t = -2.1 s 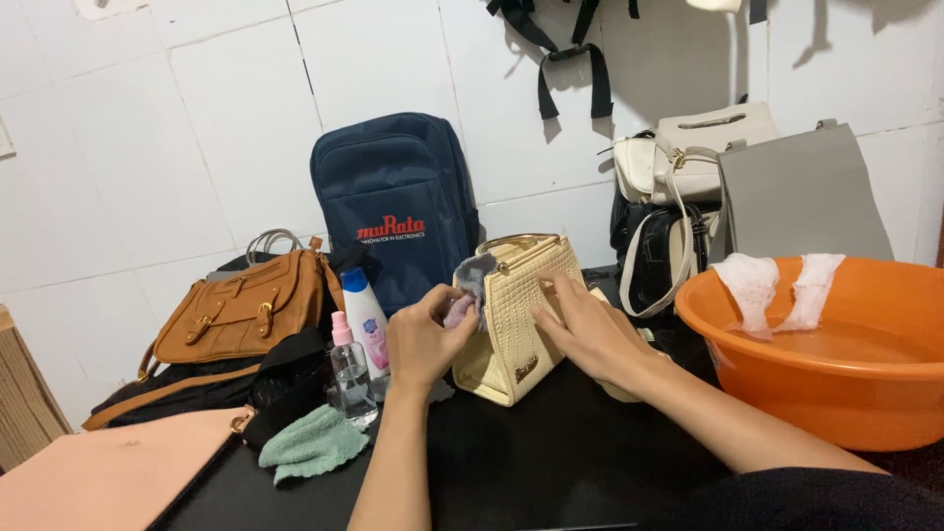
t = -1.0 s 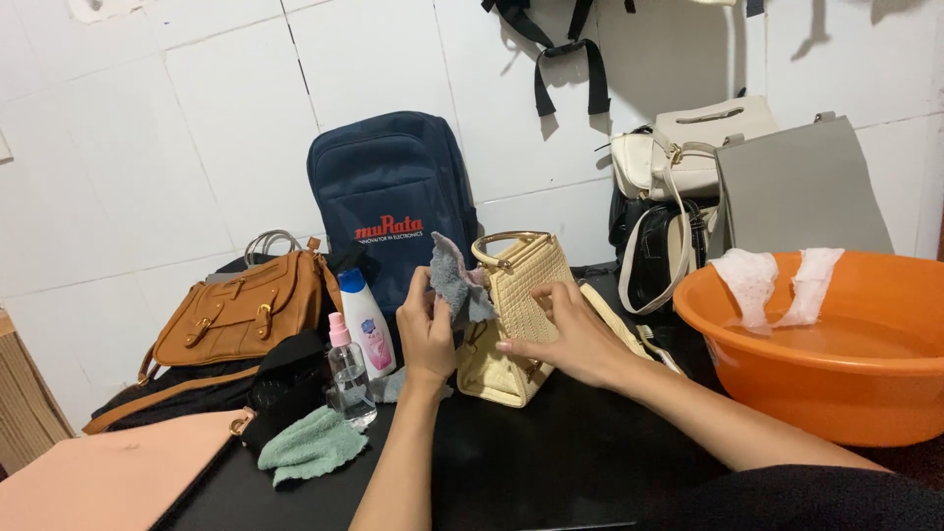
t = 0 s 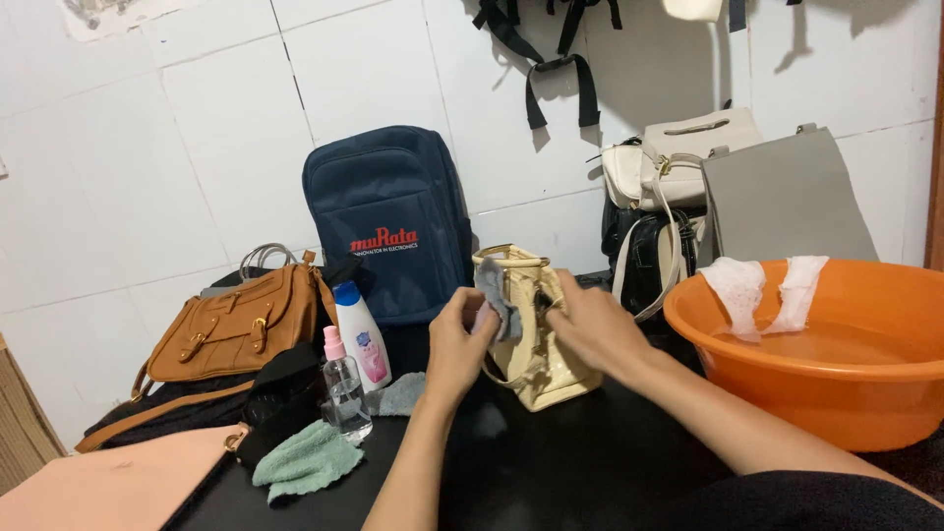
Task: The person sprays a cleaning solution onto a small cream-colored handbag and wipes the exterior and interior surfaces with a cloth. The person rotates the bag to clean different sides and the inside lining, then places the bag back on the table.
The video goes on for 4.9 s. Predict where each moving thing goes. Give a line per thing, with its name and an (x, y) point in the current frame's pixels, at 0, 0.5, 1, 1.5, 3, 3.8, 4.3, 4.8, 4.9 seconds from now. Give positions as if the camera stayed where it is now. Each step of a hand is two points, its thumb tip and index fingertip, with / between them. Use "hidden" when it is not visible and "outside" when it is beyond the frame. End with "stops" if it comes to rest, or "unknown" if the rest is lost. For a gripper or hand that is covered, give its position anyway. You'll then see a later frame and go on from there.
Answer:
small cream handbag: (537, 330) (532, 328) (518, 320) (509, 310) stops
grey and lilac cloth: (494, 301) (492, 346) (475, 310) (525, 323) (495, 333) (493, 335) stops
clear spray bottle with pink cap: (344, 389) (344, 389) (344, 389) (344, 389) (344, 389) (344, 387) (435, 209) (545, 309) (552, 324)
left hand: (487, 314)/(485, 301) (492, 360)/(486, 353) (471, 316)/(470, 310) (524, 341)/(516, 327) (496, 345)/(488, 331) (496, 345)/(489, 333) (491, 346)/(486, 334) (486, 346)/(479, 341) (487, 345)/(480, 341)
right hand: (554, 317)/(553, 283) (564, 336)/(570, 315) (565, 344)/(569, 337) (561, 331)/(568, 327) (293, 399)/(324, 294) (336, 391)/(369, 346) (417, 244)/(446, 207) (528, 316)/(533, 289) (535, 328)/(540, 298)

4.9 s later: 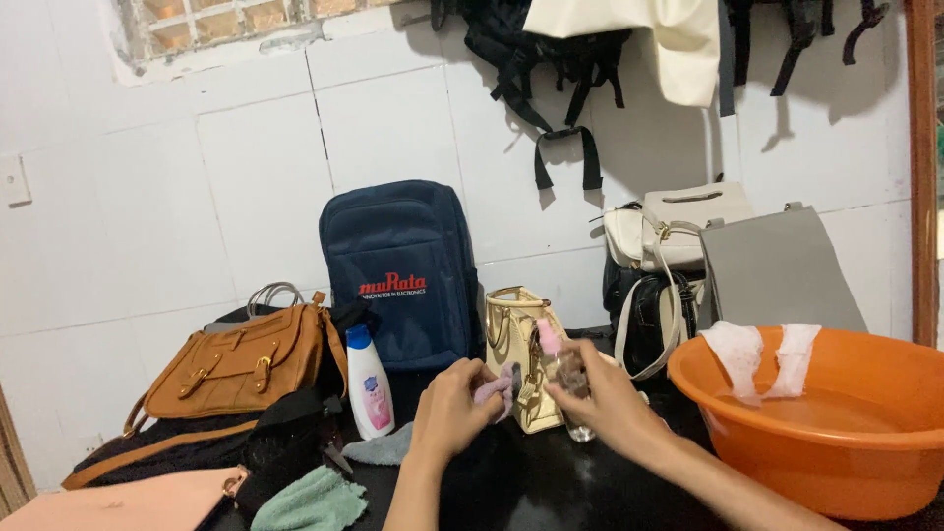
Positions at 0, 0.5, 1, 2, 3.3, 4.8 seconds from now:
grey and lilac cloth: (497, 391) (493, 390) (495, 389) (478, 375) (469, 358) (476, 362)
clear spray bottle with pink cap: (566, 382) (584, 397) (592, 396) (596, 398) hidden hidden
left hand: (498, 399)/(490, 395) (493, 400)/(485, 394) (492, 400)/(485, 396) (478, 390)/(475, 381) (465, 371)/(459, 364) (473, 376)/(469, 366)
right hand: (548, 385)/(552, 354) (572, 408)/(564, 333) (583, 409)/(577, 339) (589, 417)/(555, 353) (602, 411)/(563, 359) (601, 394)/(609, 302)

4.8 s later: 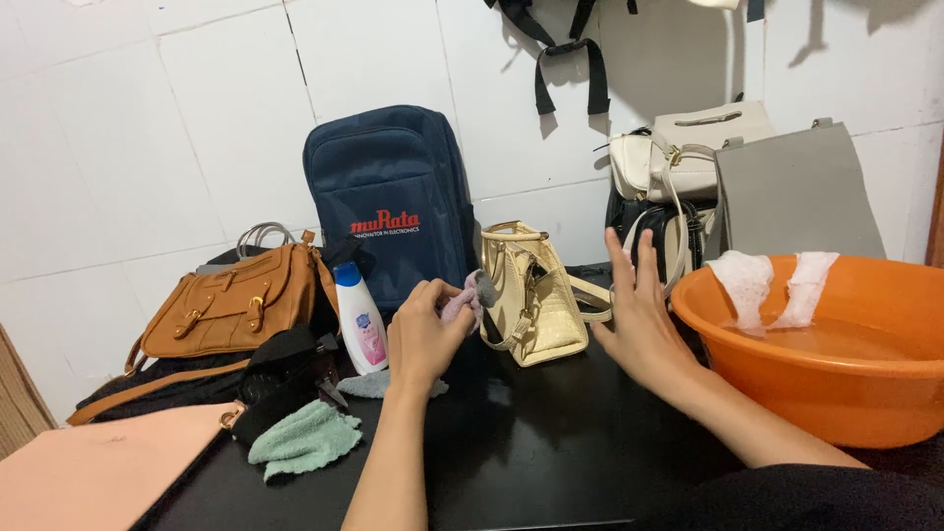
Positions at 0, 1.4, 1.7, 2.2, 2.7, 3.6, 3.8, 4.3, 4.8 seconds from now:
grey and lilac cloth: (469, 298) (532, 305) (545, 302) (546, 319) (539, 298) (535, 355) (540, 315) (534, 312) (543, 338)
left hand: (465, 312)/(461, 302) (515, 322)/(520, 281) (523, 328)/(505, 292) (527, 331)/(504, 311) (515, 331)/(509, 330) (519, 328)/(506, 325) (518, 331)/(507, 328) (510, 332)/(506, 334) (511, 335)/(504, 333)
right hand: (598, 328)/(610, 232) (539, 321)/(547, 299) (562, 306)/(564, 291) (570, 329)/(562, 302) (560, 308)/(552, 290) (539, 372)/(555, 359) (552, 331)/(558, 319) (563, 318)/(558, 324) (552, 350)/(560, 345)

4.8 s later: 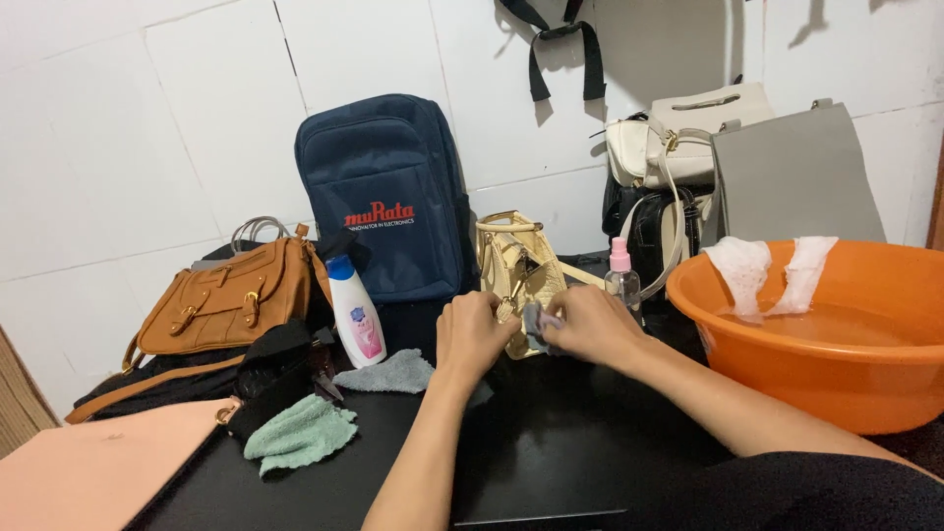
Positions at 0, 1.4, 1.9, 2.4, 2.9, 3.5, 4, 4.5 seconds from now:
grey and lilac cloth: (540, 324) (538, 344) (533, 303) (536, 346) (531, 316) (531, 347) (530, 293) (537, 346)
left hand: (507, 322)/(500, 321) (523, 332)/(504, 326) stops
right hand: (549, 336)/(557, 331) (529, 356)/(552, 347) (552, 321)/(544, 316) (540, 359)/(554, 349) (558, 326)/(546, 319) (544, 359)/(556, 349) (548, 310)/(546, 306) (550, 354)/(559, 342)

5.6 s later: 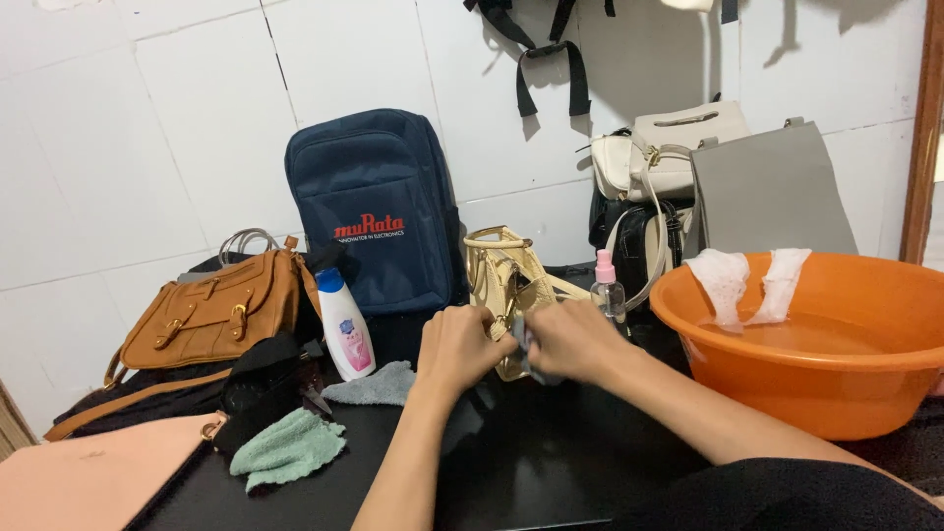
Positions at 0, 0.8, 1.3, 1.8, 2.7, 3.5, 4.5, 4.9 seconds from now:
grey and lilac cloth: (527, 345) (542, 323) (526, 303) (525, 297) (522, 366) (523, 369) (517, 366) (513, 310)
left hand: (511, 340)/(491, 341) (480, 330)/(463, 322) (481, 330)/(464, 320) (484, 331)/(466, 318) stops
right hand: (534, 354)/(545, 346) (552, 343)/(553, 330) (536, 328)/(535, 305) (538, 329)/(538, 312) (539, 376)/(536, 363) (541, 381)/(536, 363) (538, 372)/(530, 357) (532, 330)/(523, 311)

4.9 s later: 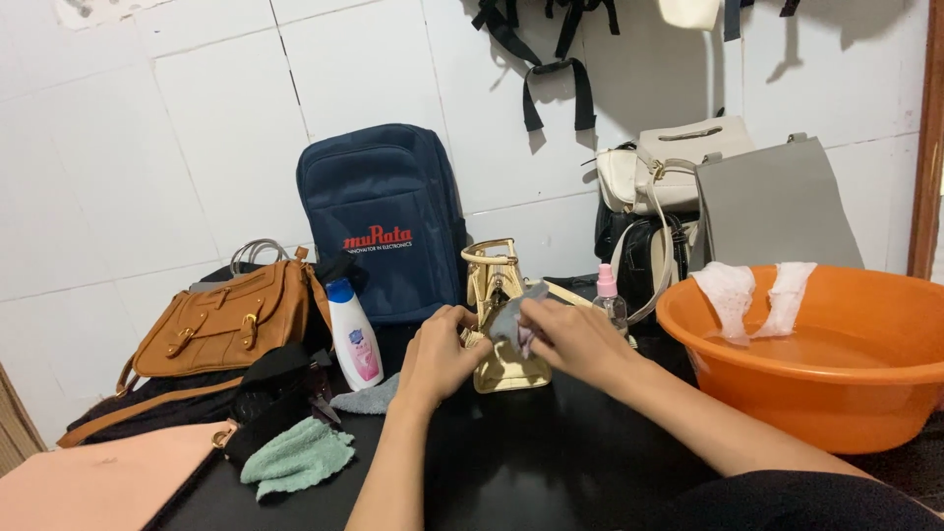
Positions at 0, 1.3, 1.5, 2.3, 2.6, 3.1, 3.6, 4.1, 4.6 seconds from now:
grey and lilac cloth: (516, 322) (513, 325) (515, 324) (517, 326) (517, 326) (516, 328) (516, 331) (517, 320) (519, 348)
right hand: (536, 341)/(527, 323) (538, 344)/(530, 328) (540, 342)/(531, 326) (540, 346)/(531, 325) (541, 346)/(526, 318) (538, 349)/(526, 321) (538, 346)/(531, 330) (539, 342)/(534, 326) (540, 362)/(531, 337)

